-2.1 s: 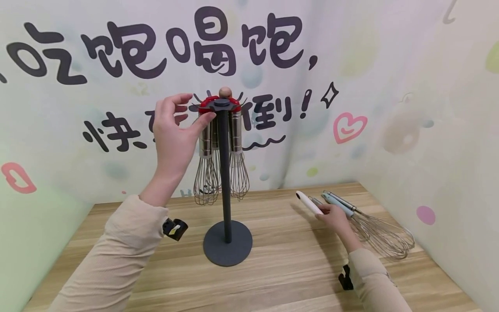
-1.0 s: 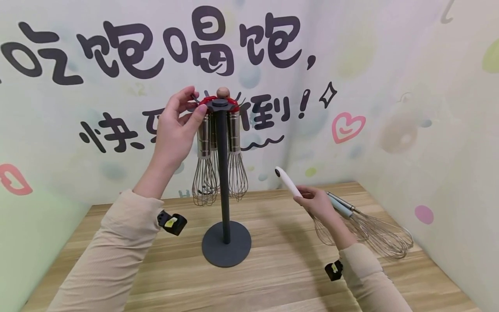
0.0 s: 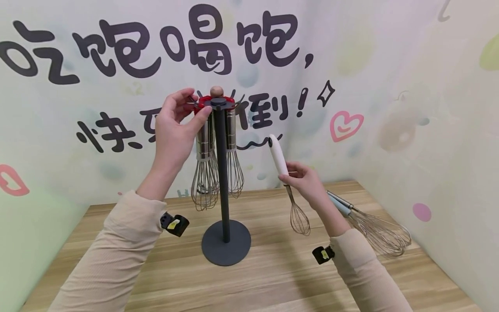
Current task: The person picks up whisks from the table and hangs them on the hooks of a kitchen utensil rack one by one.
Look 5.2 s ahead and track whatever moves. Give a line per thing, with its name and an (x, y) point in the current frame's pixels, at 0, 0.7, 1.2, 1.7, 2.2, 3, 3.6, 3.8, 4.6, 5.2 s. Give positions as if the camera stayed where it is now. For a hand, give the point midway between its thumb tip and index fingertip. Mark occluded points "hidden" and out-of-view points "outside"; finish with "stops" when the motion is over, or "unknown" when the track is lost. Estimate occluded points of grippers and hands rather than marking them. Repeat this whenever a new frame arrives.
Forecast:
small white-handled whisk: (287, 182) (281, 164) (276, 155) (273, 150) (271, 144) (269, 138) (264, 137) (262, 138) (253, 146) (252, 145)
right hand: (280, 170) (274, 152) (270, 143) (266, 138) (264, 132) (264, 129) (258, 132) (256, 134) (248, 139) (247, 139)

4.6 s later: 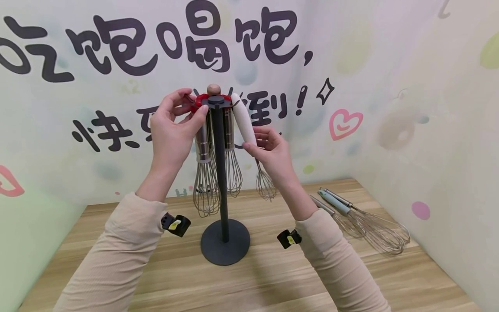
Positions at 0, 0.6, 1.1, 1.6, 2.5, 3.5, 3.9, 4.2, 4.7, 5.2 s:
right hand: (247, 138) (246, 138) (247, 139) (249, 141) (291, 156) (318, 188) (322, 199) (326, 203) (327, 207) (325, 210)

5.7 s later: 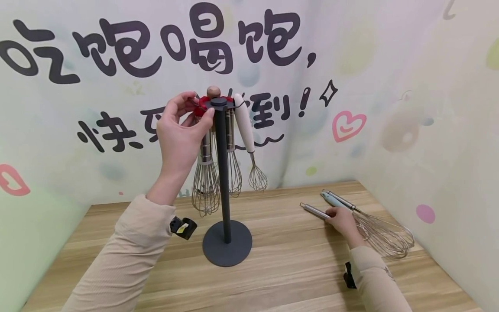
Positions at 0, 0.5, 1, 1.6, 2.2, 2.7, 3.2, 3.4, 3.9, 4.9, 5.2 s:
slim steel whisk with hanging loop: (331, 220) (330, 220) (329, 218) (327, 198) (317, 185) (309, 174) (300, 164) (297, 161) (286, 155) (271, 154) (267, 152)
right hand: (325, 217) (323, 218) (321, 214) (318, 192) (312, 177) (304, 167) (295, 158) (292, 156) (283, 151) (267, 148) (263, 148)

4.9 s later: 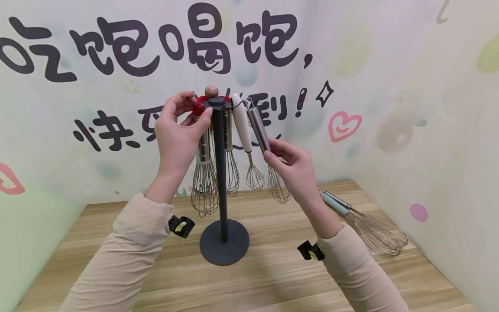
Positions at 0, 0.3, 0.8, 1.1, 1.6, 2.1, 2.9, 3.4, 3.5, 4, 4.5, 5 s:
slim steel whisk with hanging loop: (268, 153) (264, 151) (259, 153) (256, 155) (250, 158) (243, 159) (242, 159) (240, 158) (240, 158) (237, 160) (233, 156) (233, 156)
right hand: (264, 148) (260, 147) (256, 150) (254, 152) (248, 155) (242, 157) (241, 159) (239, 161) (239, 162) (237, 164) (239, 164) (253, 163)

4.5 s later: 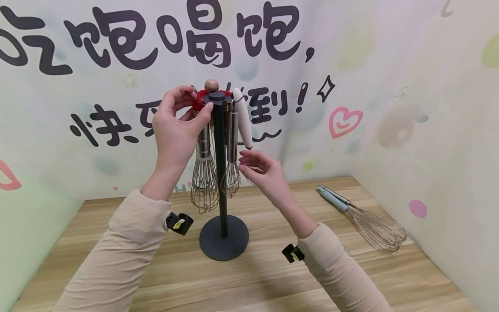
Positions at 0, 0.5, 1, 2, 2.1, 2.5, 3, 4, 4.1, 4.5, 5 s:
right hand: (239, 160) (254, 159) (271, 161) (313, 172) (317, 173) (328, 180) (337, 192) (341, 206) (341, 206) (339, 208) (337, 209)

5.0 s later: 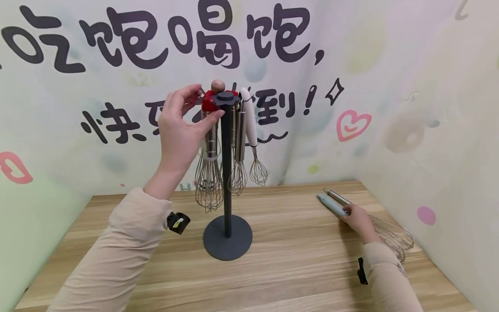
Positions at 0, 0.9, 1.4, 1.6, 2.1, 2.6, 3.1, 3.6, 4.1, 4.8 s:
light blue-handled whisk: (351, 220) (348, 213) (338, 200) (334, 195) (322, 179) (309, 171) (301, 166) (295, 164) (291, 161) (286, 158)
left hand: (211, 99) (212, 100) (214, 101) (214, 100) (203, 95) (203, 92) (207, 95) (208, 94) (211, 94) (215, 96)
right hand: (342, 213) (338, 205) (329, 189) (325, 182) (313, 166) (301, 160) (293, 157) (288, 156) (286, 155) (281, 152)

